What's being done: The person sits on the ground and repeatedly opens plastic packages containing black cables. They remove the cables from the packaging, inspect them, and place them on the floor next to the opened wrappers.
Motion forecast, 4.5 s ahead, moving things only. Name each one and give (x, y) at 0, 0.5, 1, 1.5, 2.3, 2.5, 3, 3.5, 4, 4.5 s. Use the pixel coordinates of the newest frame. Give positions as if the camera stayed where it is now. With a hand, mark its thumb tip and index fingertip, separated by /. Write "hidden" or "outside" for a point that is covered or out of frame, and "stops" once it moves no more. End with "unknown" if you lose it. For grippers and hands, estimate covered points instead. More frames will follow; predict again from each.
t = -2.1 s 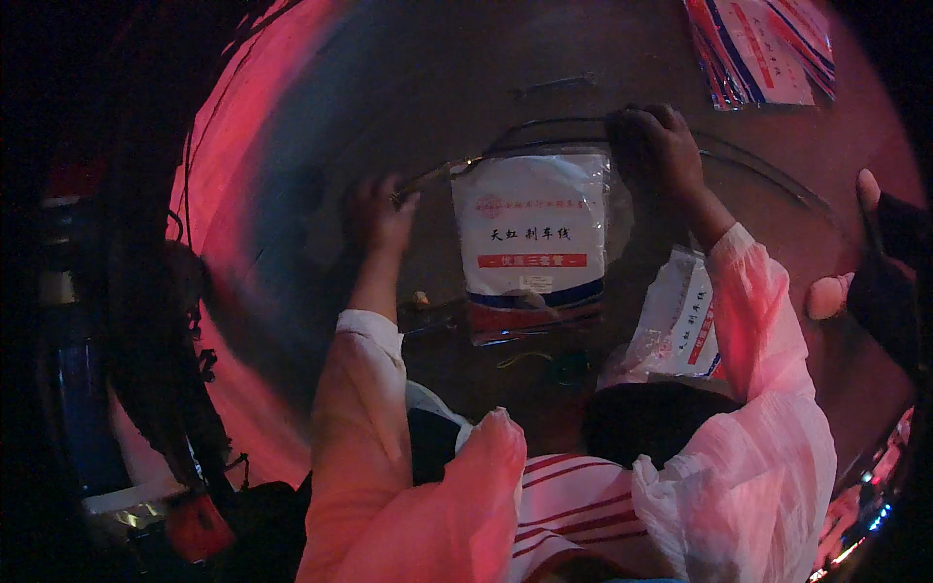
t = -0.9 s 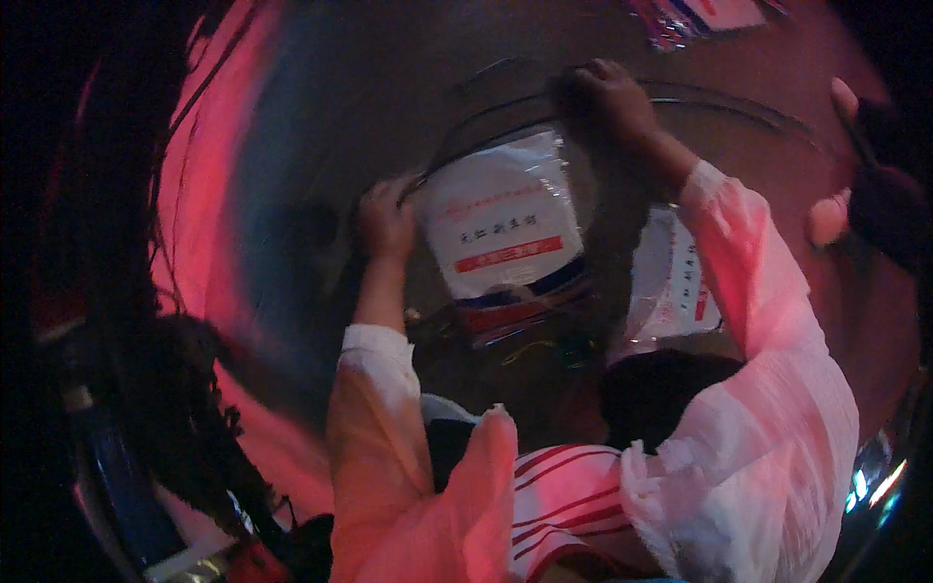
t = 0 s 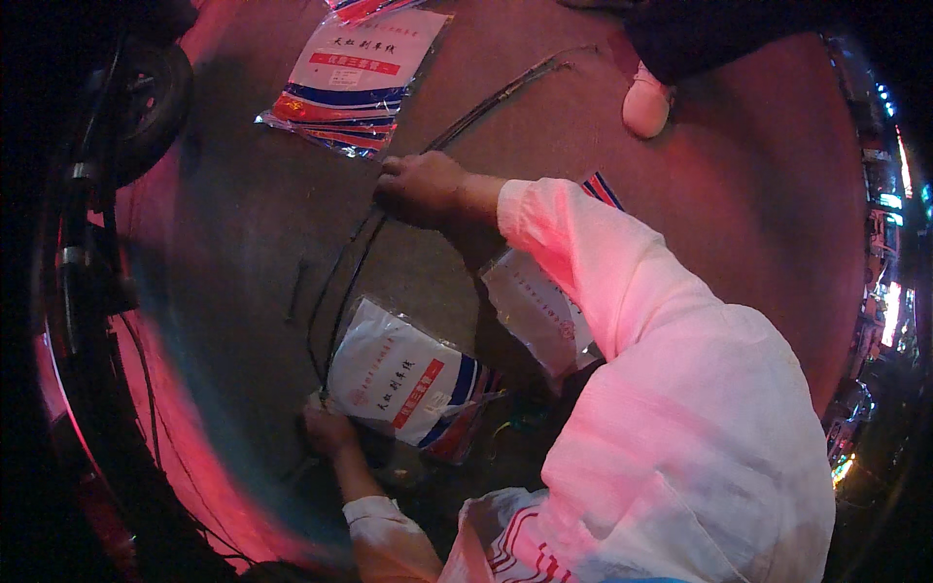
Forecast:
black brake cable with brass fittings: (391, 207) (399, 193) (415, 190) (409, 223) (430, 182) (426, 184) (429, 183) (425, 196) (407, 203) (392, 222)
worn dark brake cable: (376, 201) (387, 190) (412, 187) (388, 220) (432, 173) (428, 176) (432, 174) (430, 188) (396, 235) (396, 235)
left hand: (327, 401)/(316, 396) (323, 402)/(315, 395) (326, 402)/(322, 394) (338, 385)/(332, 378) (328, 387)/(323, 378) (324, 390)/(320, 384) (327, 391)/(321, 380) (331, 390)/(321, 379) (334, 394)/(311, 377) (324, 397)/(310, 394)
right hand: (391, 199)/(384, 189) (405, 192)/(391, 181) (414, 199)/(413, 184) (368, 300)/(332, 297) (349, 336)/(346, 325) (346, 337)/(343, 326) (349, 336)/(341, 326) (351, 335)/(346, 329) (508, 167)/(496, 144) (453, 165)/(439, 147)

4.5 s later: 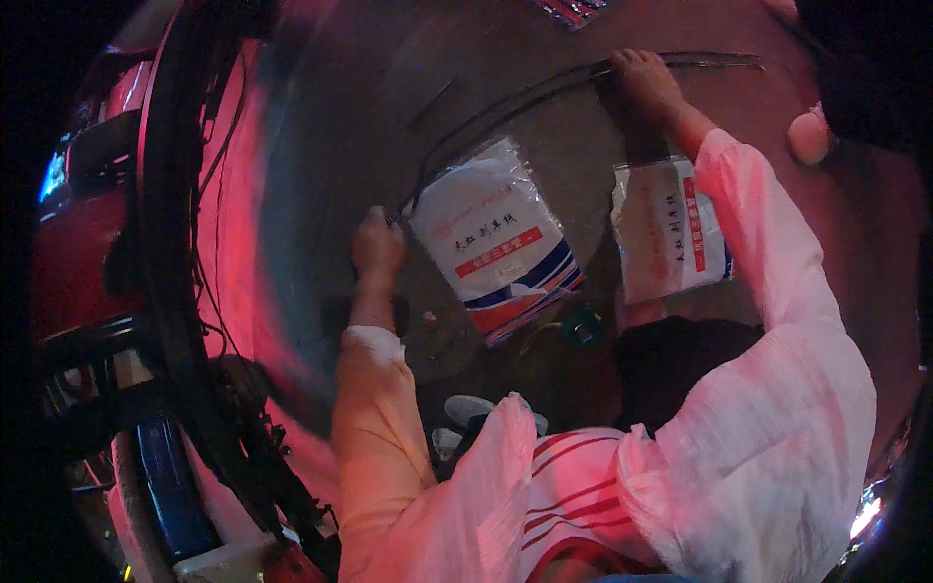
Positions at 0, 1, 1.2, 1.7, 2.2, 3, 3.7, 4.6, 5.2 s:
black brake cable with brass fittings: (542, 98) (517, 238) (462, 255) (460, 248) (479, 266) (489, 280) (481, 268) (461, 278) (491, 313)
left hand: (395, 225)/(382, 217) (513, 299)/(513, 271) (497, 325)/(494, 301) (459, 275)/(443, 266) (377, 291)/(420, 346) (444, 304)/(457, 351) (418, 279)/(437, 316) (371, 271)/(390, 310) (411, 294)/(418, 332)
right hand: (620, 80)/(613, 59) (557, 317)/(559, 305) (539, 298)/(541, 283) (542, 214)/(526, 207) (475, 177)/(471, 171) (436, 227)/(435, 238) (452, 218)/(458, 239) (489, 228)/(460, 210) (512, 273)/(496, 277)

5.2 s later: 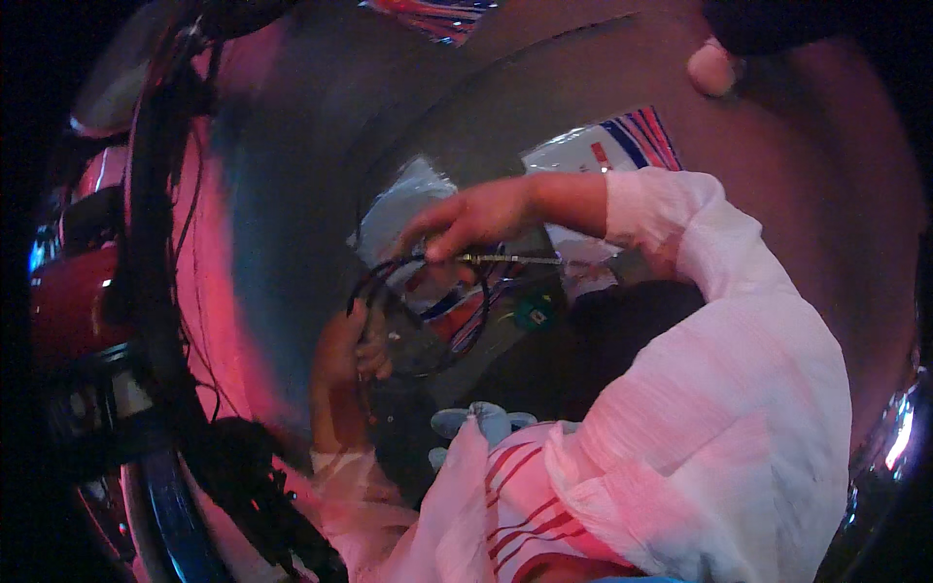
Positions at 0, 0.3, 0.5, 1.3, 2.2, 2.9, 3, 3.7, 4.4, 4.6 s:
black brake cable with brass fittings: (423, 299) (465, 310) (453, 272) (502, 106) (577, 46) (432, 141) (434, 153) (514, 184) (501, 164) (491, 172)
white plastic cable package with red and blue stripes: (598, 168) (598, 168) (598, 168) (598, 168) (602, 183) (312, 199) (321, 189) (311, 180) (404, 131) (410, 137)
left hand: (353, 299)/(367, 332) (414, 309)/(416, 323) (398, 267)/(406, 281) (470, 140)/(487, 134) (549, 206)/(557, 196) (316, 229)/(300, 219) (327, 223)/(314, 208) (310, 193)/(309, 187) (443, 187)/(434, 134) (438, 164)/(425, 116)
right hand: (424, 255)/(419, 267) (472, 264)/(473, 285) (485, 245)/(483, 235) (532, 167)/(531, 93) (603, 64)/(581, 55) (516, 74)/(467, 107) (508, 92)/(462, 120) (564, 155)/(529, 166) (488, 101)/(474, 145) (459, 115)/(452, 154)

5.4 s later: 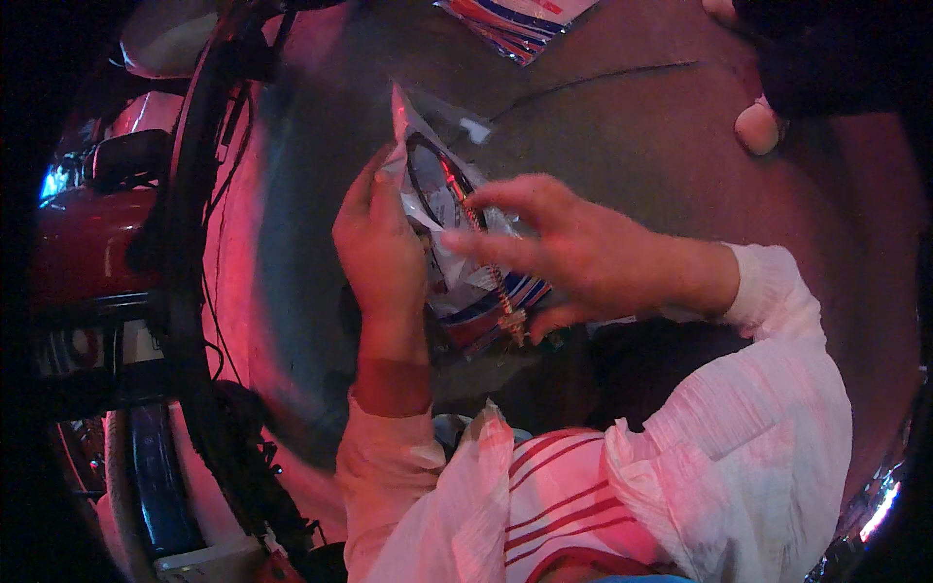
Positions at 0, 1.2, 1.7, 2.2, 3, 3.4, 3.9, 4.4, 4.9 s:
black brake cable with brass fittings: (452, 197) (549, 154) (590, 169) (617, 181) (617, 181) (617, 181) hidden hidden hidden
white plastic cable package with red and blue stripes: (445, 189) (533, 162) (608, 195) stops
white plastic cable package with red and blue stripes: (478, 277) (478, 277) (478, 277) (456, 258) (452, 265) (440, 262) (443, 254) (434, 240) (425, 256)
left hand: (390, 167)/(400, 146) (522, 143)/(508, 108) (415, 278)/(405, 271) (432, 294)/(422, 298) (426, 272)/(435, 265) (411, 269)/(418, 258) (404, 281)/(411, 270) (405, 284)/(403, 267) (406, 280)/(405, 260)
right hand: (527, 309)/(465, 224) (596, 172)/(587, 128) (677, 167)/(671, 164) (548, 247)/(541, 242) (543, 248)/(536, 253) (541, 258)/(533, 257) (540, 239)/(536, 240) (559, 278)/(551, 280) (562, 289)/(557, 291)

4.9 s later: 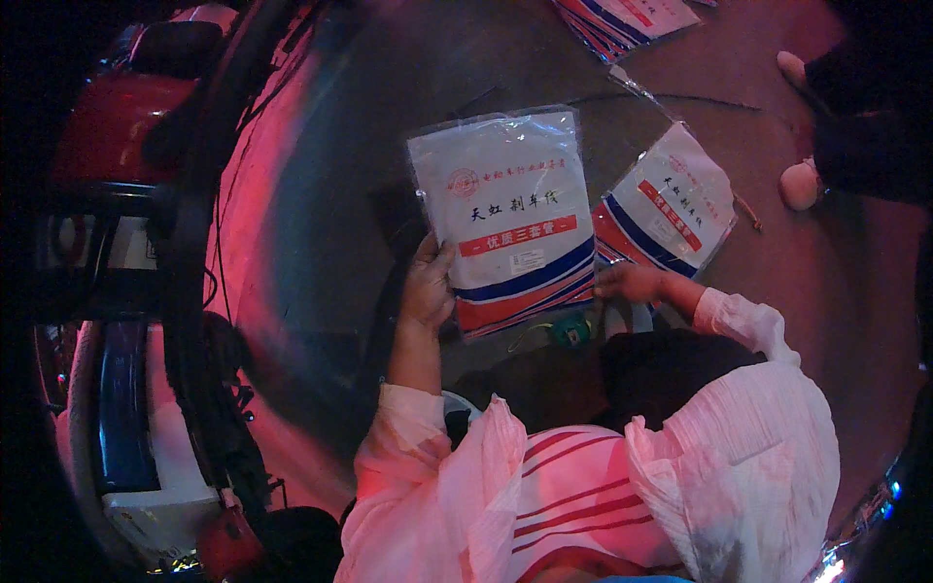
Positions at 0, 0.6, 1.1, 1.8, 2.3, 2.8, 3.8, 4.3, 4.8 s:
white plastic cable package with red and blue stripes: (510, 222) (498, 209) (536, 281) (536, 308) (554, 304) (549, 303) (516, 306) (535, 279) (511, 246)
black brake cable with brass fittings: hidden hidden hidden hidden hidden hidden hidden (570, 220) (598, 204)
left hand: (452, 243)/(454, 222) (441, 224)/(448, 207) (477, 268)/(488, 260) (554, 246)/(553, 243) (554, 248)/(552, 246) (534, 237)/(534, 239) (464, 242)/(470, 242) (440, 265)/(431, 264) (442, 296)/(441, 296)
right hand: (601, 291)/(593, 292) (603, 260)/(597, 262) (573, 213)/(572, 210) (572, 245)/(573, 236) (575, 252)/(571, 241) (578, 256)/(578, 248) (659, 281)/(653, 269) (585, 224)/(580, 221) (605, 210)/(596, 216)

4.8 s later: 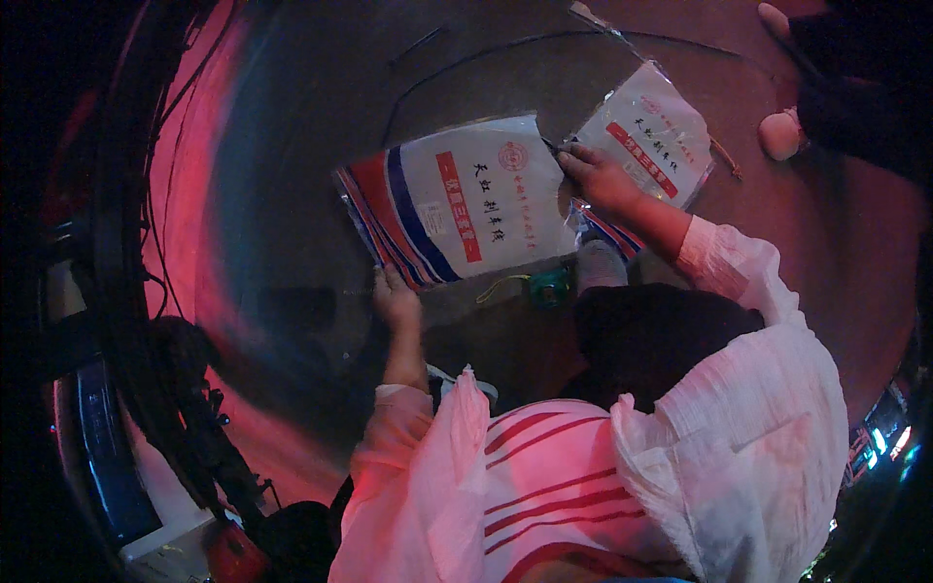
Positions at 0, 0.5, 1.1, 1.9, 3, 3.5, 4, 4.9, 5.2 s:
worn dark brake cable: (503, 45) (503, 45) (503, 45) (503, 45) (503, 45) (503, 45) (503, 45) (534, 52) (522, 60)
white plastic cable package with red and blue stripes: (459, 201) (474, 223) (411, 271) (344, 331) stops
black brake cable with brass fittings: (554, 149) (571, 149) (518, 182) (540, 179) (547, 95) (506, 114) (501, 73) (546, 55) (531, 60)
left hand: (391, 263)/(391, 262) (391, 267)/(390, 268) (346, 323)/(340, 325) (438, 293)/(423, 280) (352, 263)/(348, 256) (382, 230)/(374, 222) (391, 168)/(364, 163) (369, 172)/(357, 164) (361, 180)/(352, 171)
right hand: (561, 156)/(552, 163) (584, 151)/(579, 157) (645, 142)/(644, 147) (728, 127)/(734, 139) (654, 75)/(645, 64) (676, 65)/(675, 54) (705, 56)/(697, 41) (421, 108)/(400, 98) (401, 122)/(397, 116)

